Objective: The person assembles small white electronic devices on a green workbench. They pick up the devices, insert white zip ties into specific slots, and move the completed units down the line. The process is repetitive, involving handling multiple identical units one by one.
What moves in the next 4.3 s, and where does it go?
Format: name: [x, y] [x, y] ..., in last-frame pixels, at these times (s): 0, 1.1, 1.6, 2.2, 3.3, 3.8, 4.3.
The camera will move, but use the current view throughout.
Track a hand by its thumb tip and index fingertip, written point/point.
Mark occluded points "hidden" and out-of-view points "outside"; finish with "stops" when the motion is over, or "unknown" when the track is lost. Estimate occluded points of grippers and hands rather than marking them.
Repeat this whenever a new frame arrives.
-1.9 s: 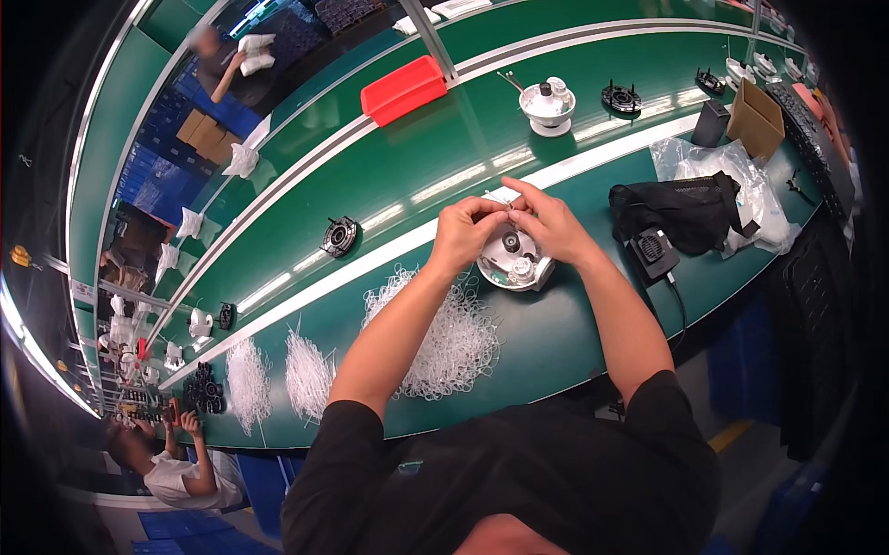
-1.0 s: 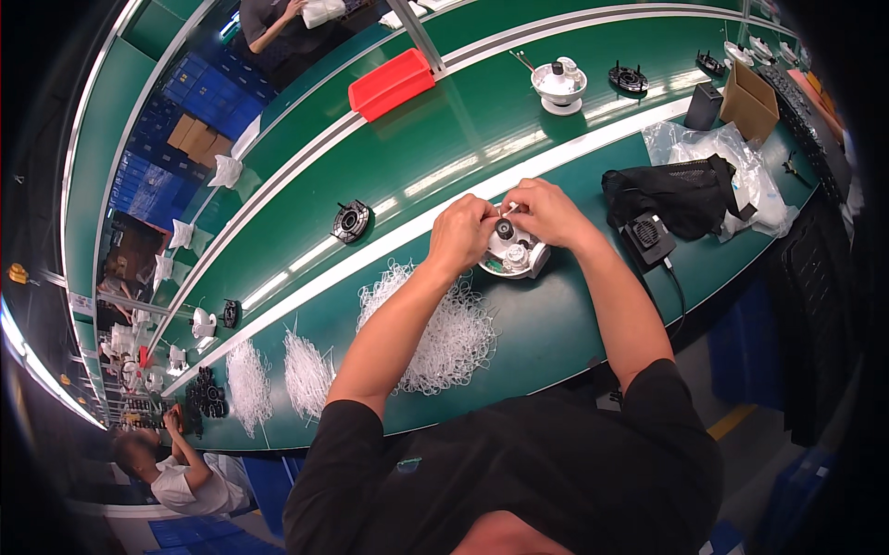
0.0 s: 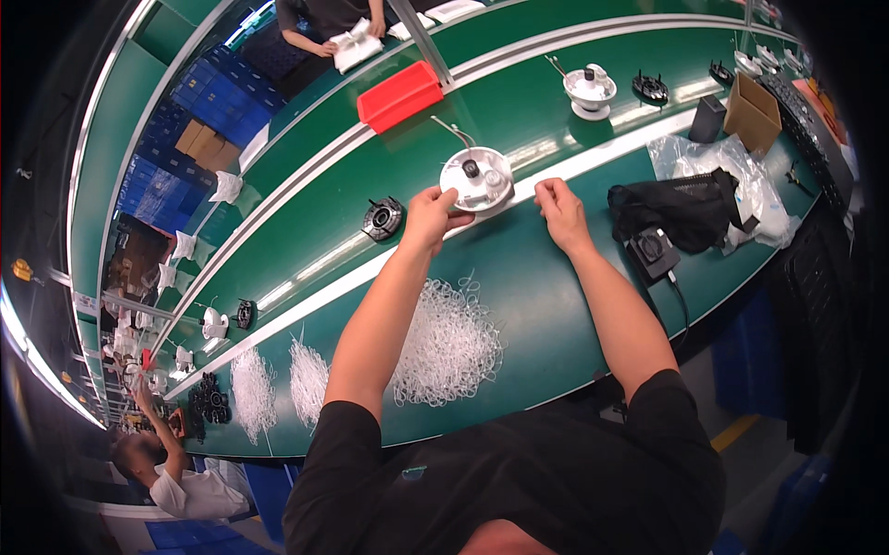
white round device: [476, 182] [467, 151] stops
white round device: [214, 325] [214, 325] [214, 325] [214, 325] [214, 325] [214, 325] [192, 345]
looped white zip tie: hidden [469, 280] [464, 250] [487, 247] [485, 257] [509, 254] [515, 258]
left hand: [455, 188]/[460, 192] [466, 276]/[463, 264] [460, 242]/[461, 241] [486, 256]/[485, 251] [450, 253]/[455, 251] [230, 303]/[239, 303] [241, 298]/[252, 301]
right hand: [538, 187]/[539, 192] [528, 202]/[530, 200] [496, 231]/[499, 224] [491, 240]/[489, 234] [507, 228]/[505, 233] [513, 228]/[512, 236] [515, 232]/[516, 240]

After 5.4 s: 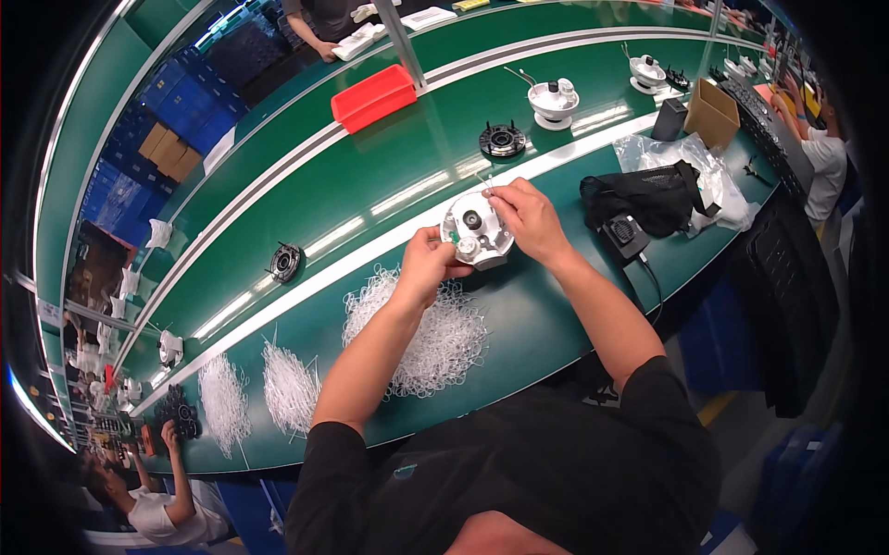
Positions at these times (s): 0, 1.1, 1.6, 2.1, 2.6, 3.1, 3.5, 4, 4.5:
white round device: [476, 230] [501, 230] [501, 230] [498, 231] [497, 231] [494, 233] [487, 225] [433, 147] [452, 140]
looped white zip tie: hidden [464, 196] [481, 198] [481, 203] [476, 205] [471, 202] hidden hidden hidden
left hand: [454, 245]/[448, 231] [458, 198]/[451, 189] [480, 203]/[480, 196] [473, 217]/[476, 212] [468, 219]/[473, 211] [461, 208]/[456, 205] [451, 219]/[455, 227] [410, 159]/[418, 167] [453, 274]/[448, 265]
right hand: [494, 201]/[491, 193] [491, 206]/[484, 203] [491, 205]/[485, 198] [494, 190]/[489, 188] [490, 215]/[491, 208] [493, 215]/[492, 206] [522, 174]/[517, 179] [504, 194]/[505, 191] [499, 203]/[500, 199]

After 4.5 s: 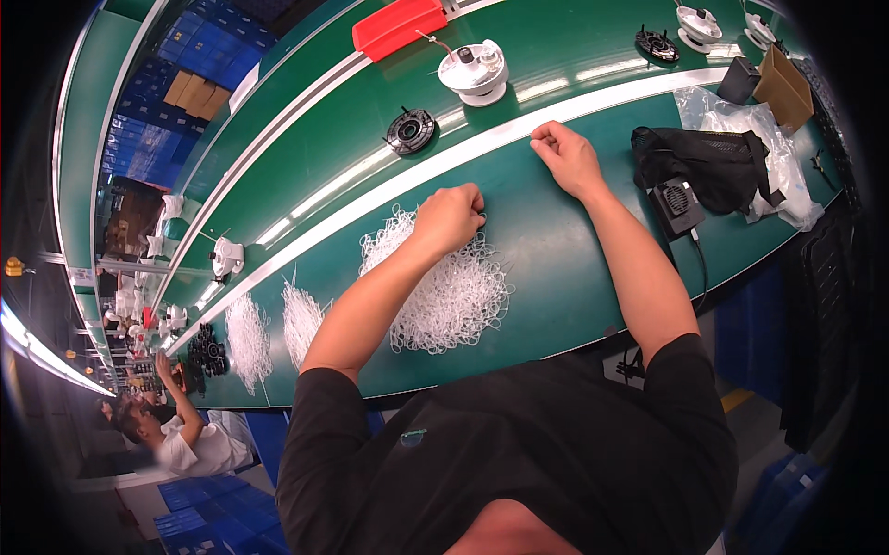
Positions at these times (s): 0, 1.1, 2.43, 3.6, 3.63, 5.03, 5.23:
white round device: [226, 257] [226, 257] [435, 173] [515, 189] stops
looped white zip tie: [481, 218] hidden hidden [485, 134] [485, 135] [506, 149] [505, 150]
left hand: [479, 219]/[474, 210] [253, 236]/[263, 236] [440, 183]/[449, 177] [470, 133]/[468, 122] [471, 133]/[468, 121] [496, 163]/[497, 159] [496, 163]/[494, 158]
right hand: [535, 143]/[537, 139] [554, 140]/[555, 135] [481, 144]/[481, 124] [512, 149]/[496, 135] [512, 149]/[496, 136] [518, 147]/[519, 146] [521, 163]/[518, 151]

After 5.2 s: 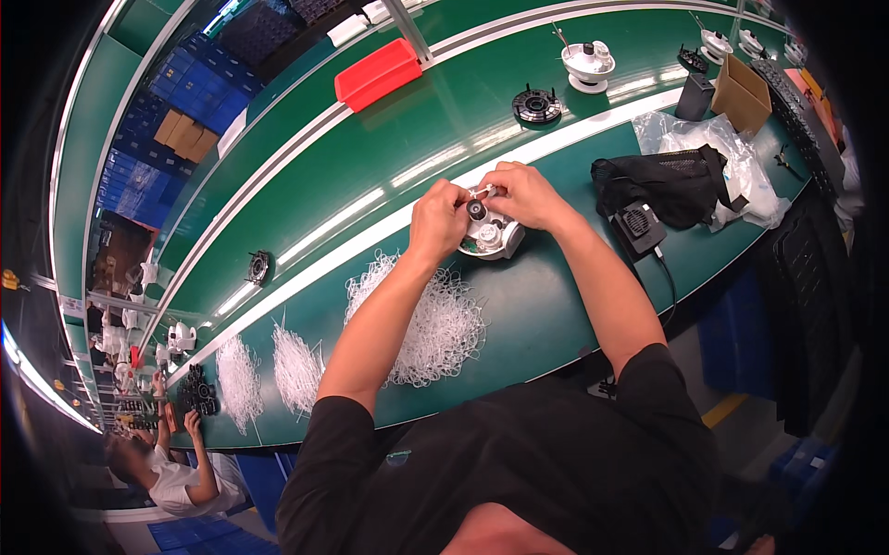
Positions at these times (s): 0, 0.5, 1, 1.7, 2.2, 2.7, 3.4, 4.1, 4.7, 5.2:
white round device: [489, 226] [486, 229] [476, 206] [607, 61] hidden hidden hidden hidden hidden hidden
white zip tie: hidden hidden hidden hidden hidden [322, 328] [355, 333] [359, 329] [366, 329] [377, 331]
left hand: [468, 205]/[466, 201] [459, 197]/[450, 198] [449, 197]/[453, 203] [304, 236]/[304, 241] [323, 335]/[320, 333] [319, 329]/[317, 328] [342, 335]/[341, 328] [352, 332]/[354, 324] [368, 334]/[368, 327] [377, 332]/[378, 326]
right hand: [490, 204]/[487, 192] [496, 206]/[495, 198] [525, 151]/[517, 159] [523, 162]/[522, 162] [521, 169]/[522, 166] [523, 168]/[525, 165] [367, 333]/[360, 325] [364, 327]/[359, 325] [366, 329]/[363, 321] [377, 329]/[378, 316]

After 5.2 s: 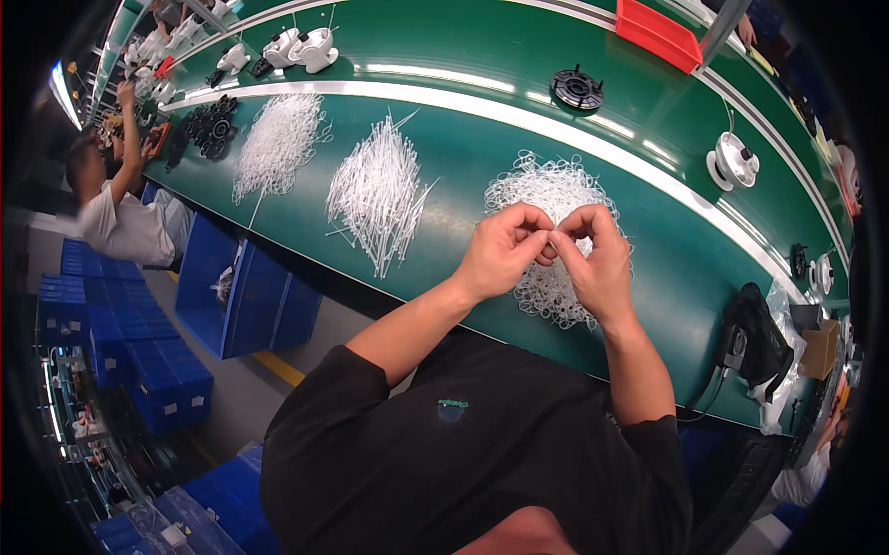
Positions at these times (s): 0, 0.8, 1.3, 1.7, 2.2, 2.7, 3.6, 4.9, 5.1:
white zip tie: hidden hidden [428, 177] [487, 181] [542, 214] [539, 219] hidden hidden hidden
white zip tie: hidden hidden hidden hidden hidden hidden [438, 210] [538, 214] [538, 214]
left hand: [544, 232]/[549, 227] [423, 181]/[415, 182] [423, 171]/[419, 171] [477, 166]/[481, 164] [529, 215]/[531, 207] [524, 209]/[525, 201] [438, 191]/[430, 191] [523, 210]/[524, 204] [528, 214]/[529, 207]
right hand: [557, 233]/[572, 225] [585, 235]/[596, 220] [580, 237]/[589, 227] [532, 235]/[542, 214] [554, 223]/[561, 215] [551, 227]/[554, 221] [585, 223]/[591, 219] [548, 219]/[554, 210] [551, 218]/[557, 211]

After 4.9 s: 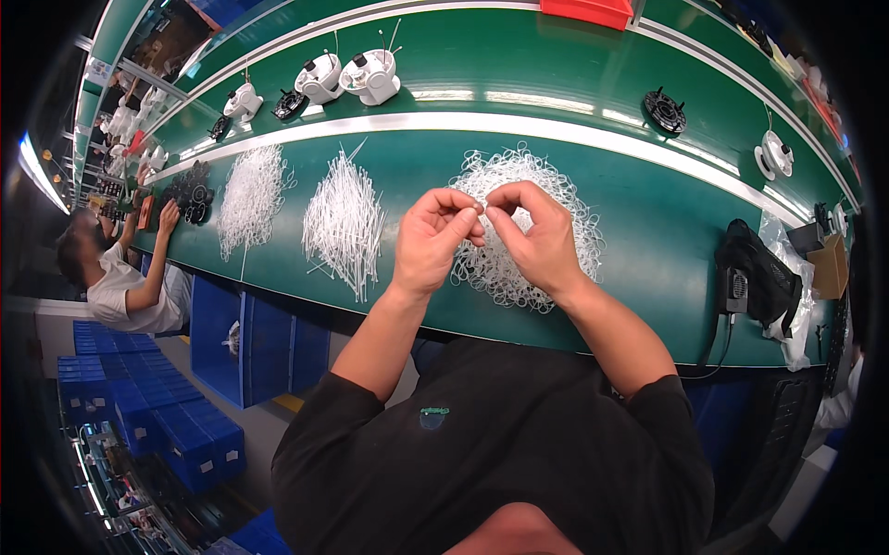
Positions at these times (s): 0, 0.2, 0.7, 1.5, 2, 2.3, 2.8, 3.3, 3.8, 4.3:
white zip tie: hidden hidden hidden [425, 257] [435, 235] [427, 229] [479, 225] [499, 218] stops
left hand: [469, 208]/[470, 202] [475, 211]/[476, 204] [467, 204]/[468, 198] [430, 219]/[423, 218] [431, 242]/[424, 241] [424, 228]/[419, 228] [466, 211]/[463, 201] [490, 221]/[488, 214] unknown
right hand: [493, 210]/[496, 201] [495, 209]/[498, 200] [493, 216]/[494, 209] [525, 198]/[531, 193] [531, 198]/[537, 194] [520, 211]/[527, 202] [485, 243]/[491, 227] [506, 215]/[511, 201] [504, 223]/[503, 216] [507, 222]/[509, 215]

